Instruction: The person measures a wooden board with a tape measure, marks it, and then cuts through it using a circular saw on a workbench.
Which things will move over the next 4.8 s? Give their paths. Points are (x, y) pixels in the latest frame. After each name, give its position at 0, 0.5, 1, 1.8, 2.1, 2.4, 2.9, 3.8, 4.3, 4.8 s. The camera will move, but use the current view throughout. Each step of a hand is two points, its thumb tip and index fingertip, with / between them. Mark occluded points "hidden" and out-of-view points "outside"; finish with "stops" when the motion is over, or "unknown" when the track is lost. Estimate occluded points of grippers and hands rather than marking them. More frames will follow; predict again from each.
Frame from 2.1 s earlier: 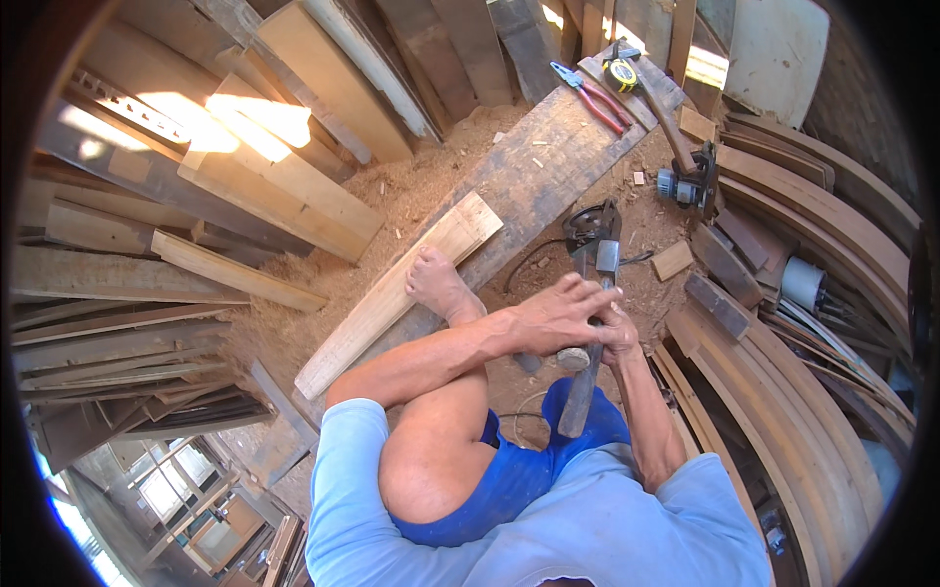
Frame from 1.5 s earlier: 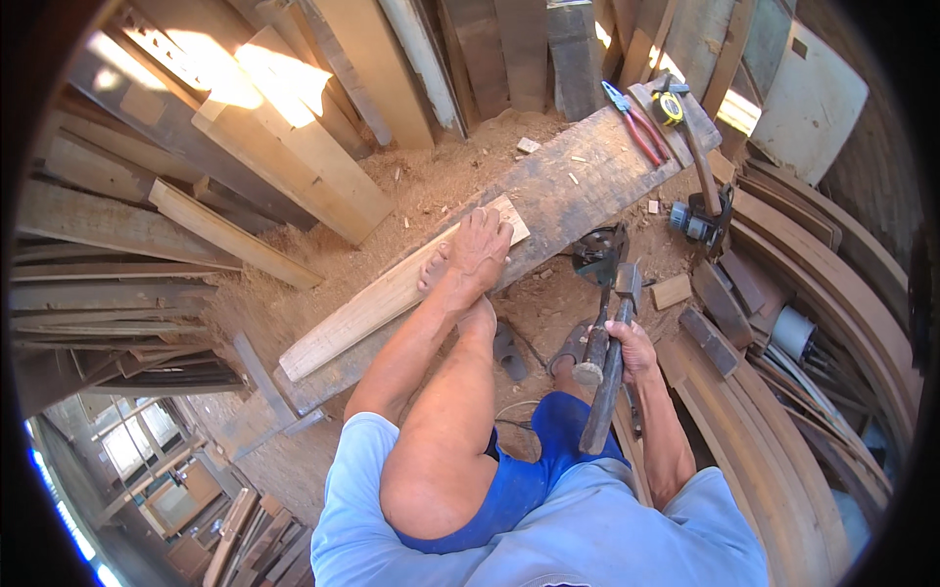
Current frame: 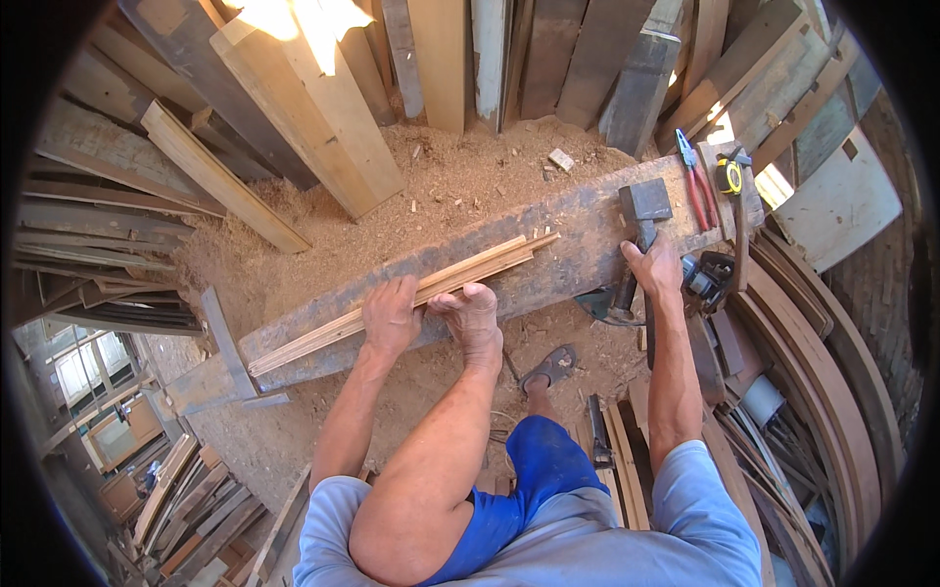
light wooden board: (404, 299) (404, 283) (411, 281) (418, 285) (414, 279) (418, 273) (409, 269) (417, 268) (408, 286) (382, 295)
dark square-headed mallet: (648, 247) (645, 244) (642, 245) (641, 239) (640, 273) (600, 402) (642, 400) (619, 401) (591, 388) (591, 388)
wood chisel: (627, 289) (622, 290) (617, 293) (614, 289) (615, 323) hidden hidden (601, 353) stops
left hand: (419, 306)/(411, 292) (423, 283)/(424, 254) (524, 221)/(508, 214) (465, 245)/(444, 210) (421, 274)/(399, 244) (412, 291)/(389, 248) (404, 292)/(391, 237) (404, 299)/(391, 238) (416, 302)/(401, 242) (427, 303)/(415, 244)
right hand: (626, 245)/(652, 240) (625, 243)/(650, 239) (624, 247)/(649, 242) (627, 245)/(647, 233) (626, 286)/(640, 275) (594, 411)/(606, 401) (631, 410)/(641, 408) (623, 423)/(625, 410) (613, 303)/(614, 284) (540, 288)/(538, 259)

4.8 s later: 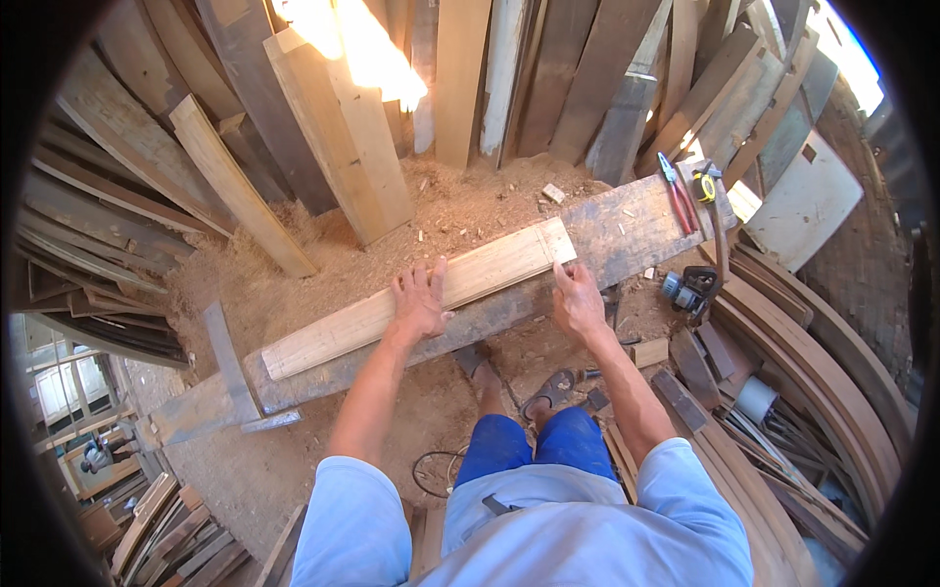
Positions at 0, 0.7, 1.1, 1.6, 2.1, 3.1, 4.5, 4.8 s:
light wooden board: (421, 295) (387, 318) (387, 318) (398, 307) (202, 216) (442, 320) stops
yellow tape measure: (705, 186) (705, 186) (688, 188) (687, 234) (523, 357) (555, 338) (585, 248) (608, 240)
left hand: (448, 318)/(437, 260) (457, 311)/(457, 254) (452, 336)/(446, 279) (451, 321)/(451, 257) (246, 203)/(196, 177) (427, 356)/(426, 360) (295, 370)/(296, 372) (284, 378)/(286, 377)
right hand: (555, 295)/(552, 269) (695, 191)/(707, 177) (687, 194)/(693, 181) (702, 218)/(689, 212) (544, 329)/(532, 312) (569, 314)/(572, 294) (604, 269)/(587, 245) (619, 266)/(603, 241)

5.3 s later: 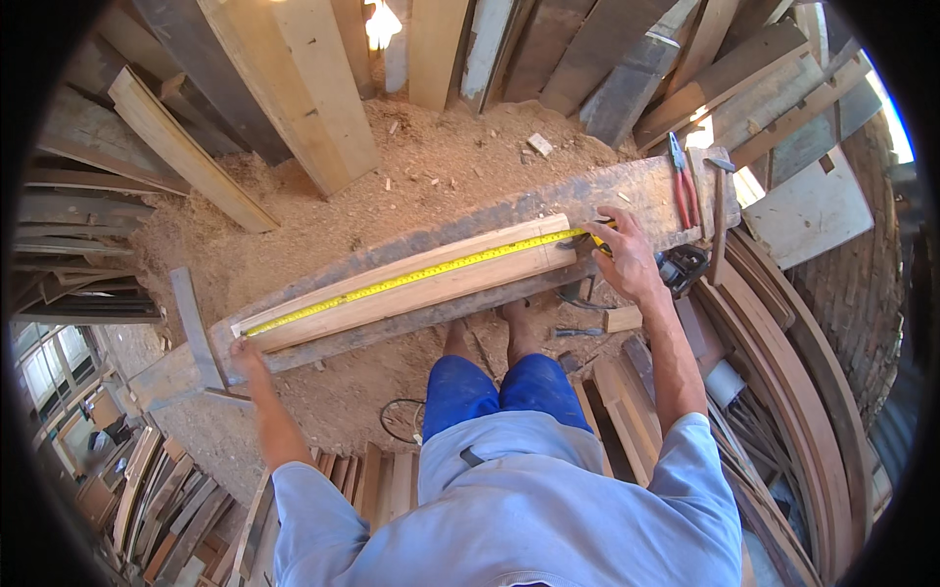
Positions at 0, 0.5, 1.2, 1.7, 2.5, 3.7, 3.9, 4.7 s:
light wooden board: (408, 283) (408, 283) (400, 283) (410, 295) (395, 293) (419, 284) (411, 281) (417, 267)
yellow tape measure: (601, 241) (592, 235) (578, 290) (592, 267) (531, 252) (598, 192) (591, 231) (661, 208)
left hand: (244, 338)/(243, 334) (242, 341)/(241, 338) (402, 322)/(371, 266) (397, 315)/(403, 277) (288, 369)/(276, 368) (253, 366)/(254, 365) (270, 348)/(244, 357) (411, 304)/(405, 245)
right hand: (603, 256)/(589, 226) (600, 250)/(586, 220) (585, 300)/(572, 275) (609, 274)/(591, 245) (554, 251)/(531, 232) (604, 209)/(583, 185) (607, 243)/(588, 217) (655, 217)/(671, 187)

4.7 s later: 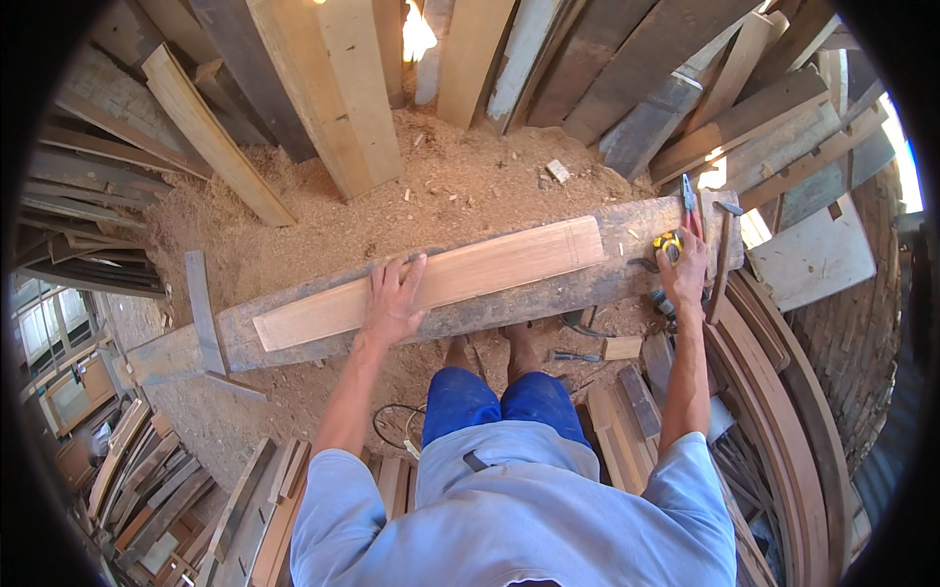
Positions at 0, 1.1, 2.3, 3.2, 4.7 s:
light wooden board: (432, 280) (428, 277) (420, 272) (402, 281) hidden
wooden T-square saw guide: (204, 316) (204, 316) (204, 316) (400, 247) (516, 190)
left hand: (421, 315)/(422, 258) (369, 325)/(322, 309) (267, 380)/(258, 397) (401, 360)/(395, 334) unknown
right hand: (662, 254)/(680, 226) (616, 243)/(618, 237) (568, 280)/(592, 239) (470, 335)/(474, 309) (537, 278)/(531, 272)

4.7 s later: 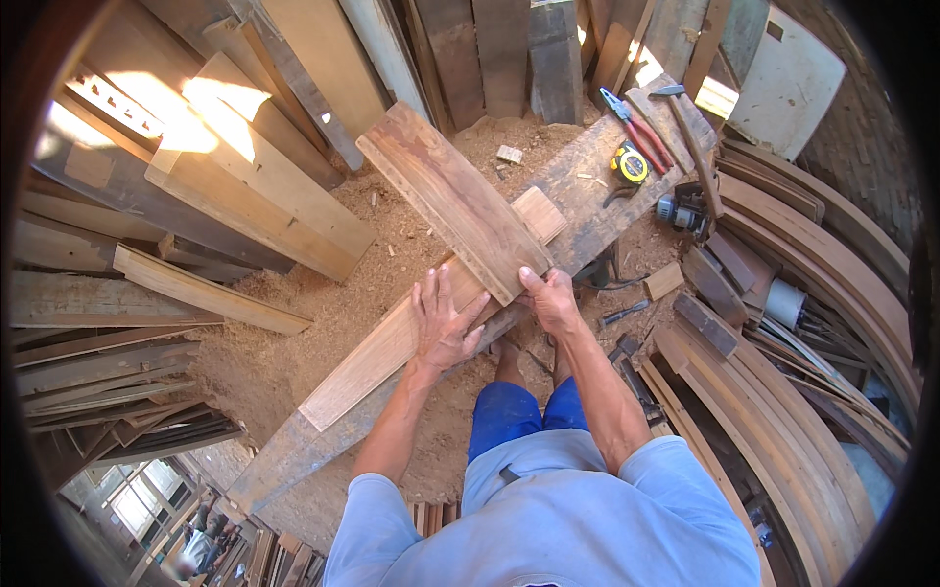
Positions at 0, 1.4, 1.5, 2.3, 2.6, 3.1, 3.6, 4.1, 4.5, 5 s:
teal circular saw: (596, 270) (596, 270) (596, 270) (596, 270) (596, 270) (596, 270) (607, 276) (620, 283) (640, 334) (655, 363)
right hand: (522, 269)/(516, 265) (626, 178)/(643, 142) (626, 179)/(644, 143) (604, 304)/(624, 285) (598, 303)/(610, 287) (576, 317)/(578, 305) (576, 292)/(575, 280) (610, 294)/(617, 276) (646, 339)/(648, 331) (652, 377)/(661, 360)

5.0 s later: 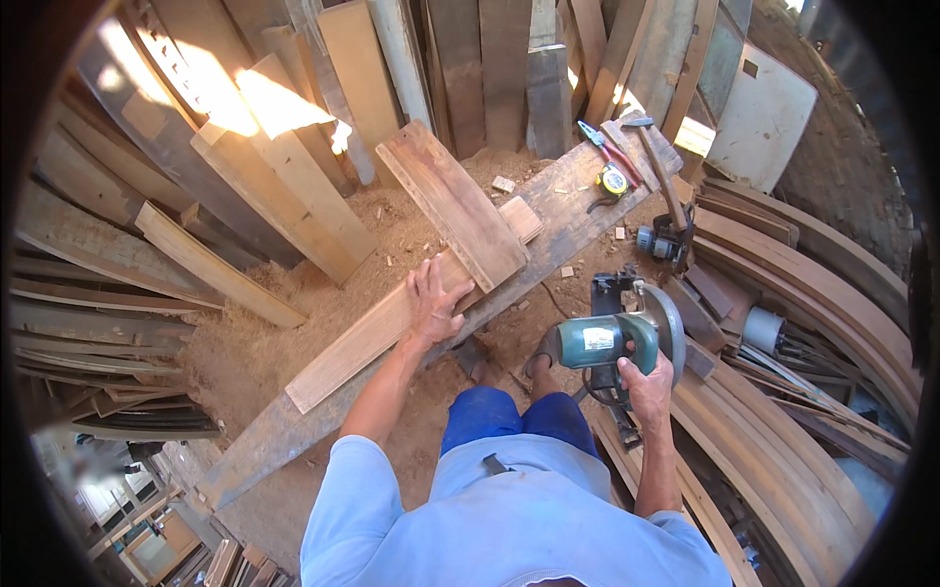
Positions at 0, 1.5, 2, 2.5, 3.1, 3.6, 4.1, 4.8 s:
teal circular saw: (620, 339) (529, 286) (509, 284) (493, 273) (490, 261) (570, 292) (580, 283) (530, 290)
left hand: (456, 319)/(469, 286) (468, 318)/(453, 276) stops
right hand: (621, 360)/(629, 348) (544, 313)/(548, 297) (524, 313)/(525, 298) (510, 302)/(507, 285) (499, 288)/(500, 270) (585, 323)/(585, 304) (590, 316)/(592, 299) (549, 322)/(557, 311)

